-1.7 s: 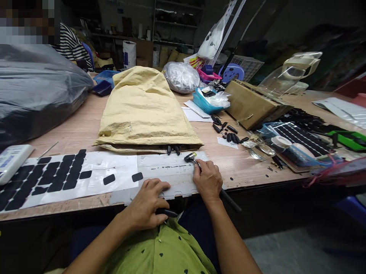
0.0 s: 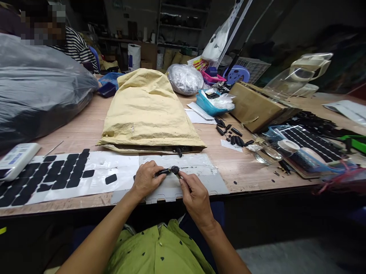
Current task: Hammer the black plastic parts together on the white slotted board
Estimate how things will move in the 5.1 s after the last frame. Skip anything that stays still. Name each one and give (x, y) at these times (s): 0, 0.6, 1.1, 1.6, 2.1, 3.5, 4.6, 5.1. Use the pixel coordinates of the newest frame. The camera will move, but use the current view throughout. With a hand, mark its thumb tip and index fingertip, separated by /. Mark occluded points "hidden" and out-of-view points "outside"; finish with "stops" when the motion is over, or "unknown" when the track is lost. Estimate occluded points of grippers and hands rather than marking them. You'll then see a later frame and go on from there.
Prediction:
small hammer with yellow and black head: (184, 181) (200, 166) (209, 165) (209, 165) (208, 165) hidden hidden hidden
black tapered plastic part: (163, 172) (166, 171) (173, 206) hidden hidden hidden hidden hidden
left hand: (165, 174)/(165, 171) (164, 175)/(165, 170) (166, 207)/(169, 202) (164, 206)/(165, 202) (148, 142)/(145, 128) (179, 129)/(178, 131) unknown
right hand: (184, 180)/(178, 171) (199, 166)/(196, 160) (207, 163)/(207, 159) (207, 163)/(207, 159) (207, 163)/(207, 159) (174, 79)/(173, 80) unknown

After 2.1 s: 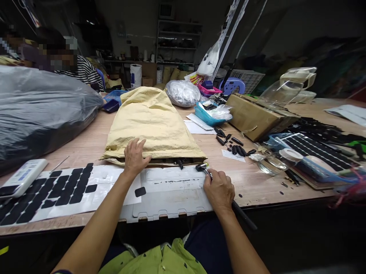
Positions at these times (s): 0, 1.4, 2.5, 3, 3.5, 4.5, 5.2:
small hammer with yellow and black head: (210, 177) hidden hidden hidden hidden (212, 176) (220, 183)
large yellow woven sack: (150, 126) (147, 130) hidden hidden (150, 117) (153, 116) (155, 113)
left hand: (149, 154)/(146, 141) (179, 141)/(178, 143) unknown
right hand: (209, 175)/(209, 170) (171, 96)/(171, 96) unknown

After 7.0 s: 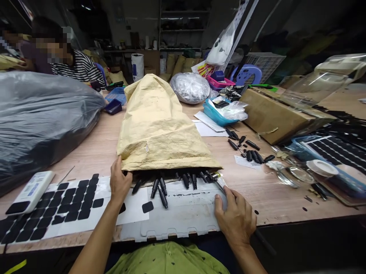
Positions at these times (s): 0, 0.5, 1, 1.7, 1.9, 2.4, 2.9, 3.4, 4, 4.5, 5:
black tapered plastic part: (163, 199) (163, 199) (163, 199) (163, 199) (163, 199) (168, 205) (171, 201) (176, 195) stops
left hand: (129, 170)/(121, 155) (137, 167)/(126, 156) (158, 189)/(136, 174) (167, 186)/(145, 174) (168, 189)/(151, 175) (172, 189)/(153, 174) (175, 213)/(160, 179) (161, 200)/(157, 193) (155, 190)/(153, 189) (152, 192)/(149, 189) (153, 191)/(151, 188)

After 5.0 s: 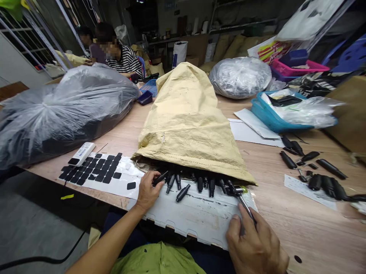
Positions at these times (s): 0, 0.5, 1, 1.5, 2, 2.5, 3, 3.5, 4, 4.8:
small hammer with yellow and black head: (248, 212) (242, 214) (244, 217) (241, 213) (243, 215) (245, 214) (253, 224) (222, 242) (189, 230) (185, 229)
black tapered plastic part: (160, 179) (162, 180) (161, 180) (168, 206) (189, 208) (171, 205) (170, 201) stops
left hand: (162, 180)/(160, 176) (163, 181)/(162, 178) (163, 180)/(163, 180) (171, 210)/(171, 206) (189, 210)/(189, 205) (170, 208)/(171, 201) (166, 202)/(170, 200) (169, 202)/(170, 198) stops
right hand: (239, 217)/(243, 205) (239, 216)/(246, 205) (241, 217)/(246, 205) (241, 218)/(244, 204) (242, 218)/(244, 204) (242, 218)/(245, 205) (252, 226)/(254, 223) (217, 244)/(220, 232) (184, 232)/(189, 212) (181, 234)/(187, 214)

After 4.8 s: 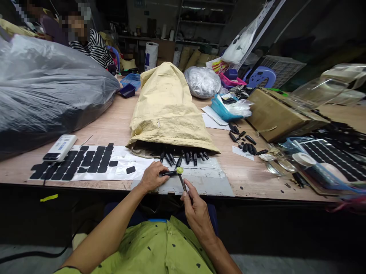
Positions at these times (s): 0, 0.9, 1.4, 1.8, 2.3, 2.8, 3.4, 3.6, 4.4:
small hammer with yellow and black head: (185, 189) (187, 189) (202, 196) (203, 198) (202, 196) (180, 191) (183, 190) (186, 191) (188, 192)
right hand: (184, 192)/(184, 180) (186, 192)/(186, 180) (203, 200)/(202, 188) (203, 200)/(202, 187) (202, 198)/(201, 187) (180, 195)/(179, 181) (182, 193)/(182, 180) (185, 195)/(186, 182) (187, 194)/(187, 182)

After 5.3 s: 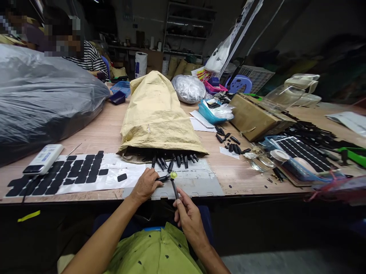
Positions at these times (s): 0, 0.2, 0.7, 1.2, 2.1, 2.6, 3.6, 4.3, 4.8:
small hammer with yellow and black head: (177, 196) (177, 196) (184, 197) (196, 202) (196, 197) (236, 181) (240, 184) stops
open beige collecting sack: hidden hidden hidden hidden hidden (162, 216) (156, 216) (160, 214) (166, 229)
right hand: (177, 198)/(176, 188) (177, 199)/(176, 188) (183, 199)/(183, 188) (194, 197)/(196, 188) (197, 199)/(197, 190) (235, 182)/(233, 175) (184, 184)/(182, 182) (198, 190)/(189, 186) (193, 198)/(187, 196)

